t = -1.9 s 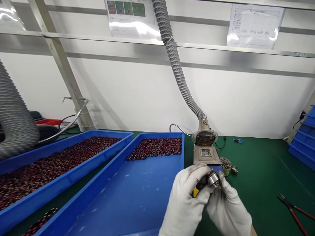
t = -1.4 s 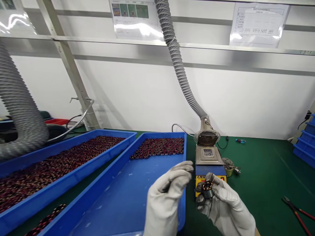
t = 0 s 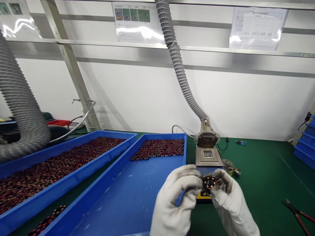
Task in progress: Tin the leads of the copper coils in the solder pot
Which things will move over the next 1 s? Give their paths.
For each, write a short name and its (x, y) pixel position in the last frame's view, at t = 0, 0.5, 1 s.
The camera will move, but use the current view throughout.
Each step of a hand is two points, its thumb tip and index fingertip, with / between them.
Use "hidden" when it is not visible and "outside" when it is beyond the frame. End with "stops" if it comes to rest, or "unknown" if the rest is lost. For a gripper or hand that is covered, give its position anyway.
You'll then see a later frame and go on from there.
copper-wound stator coil: (210, 183) (205, 190) (206, 191)
left hand: (193, 186)/(203, 189) (197, 179)/(197, 175) (191, 180)/(189, 171)
right hand: (210, 184)/(213, 176) (209, 196)/(207, 202) (208, 194)/(208, 204)

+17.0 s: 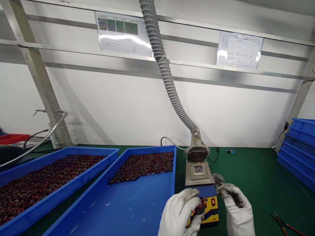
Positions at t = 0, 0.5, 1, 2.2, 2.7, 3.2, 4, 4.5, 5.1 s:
copper-wound stator coil: (199, 207) (197, 201) (194, 203) (195, 204) (197, 204) (196, 205) (194, 208) (195, 203) (197, 205)
left hand: (194, 207)/(199, 201) (193, 208)/(197, 197) (190, 203)/(192, 196) (195, 216)/(195, 202) (186, 211)/(188, 198) (184, 211)/(187, 194) (184, 208)/(187, 208) (183, 212)/(187, 214) (177, 200)/(177, 192)
right hand: (217, 195)/(219, 194) (199, 203)/(196, 193) (198, 206)/(195, 196) (200, 206)/(196, 198) (202, 203)/(198, 195) (199, 206)/(199, 196) (197, 208)/(198, 197) (196, 207)/(200, 194) (194, 211)/(197, 215)

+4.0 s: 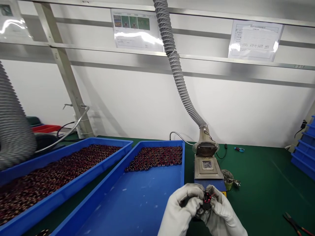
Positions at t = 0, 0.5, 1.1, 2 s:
left hand: (198, 198)/(200, 198) (197, 201)/(201, 203) (191, 189)/(190, 182) (193, 186)/(188, 175)
right hand: (209, 199)/(209, 189) (208, 198)/(211, 187) (206, 202)/(210, 205) (203, 207)/(205, 208)

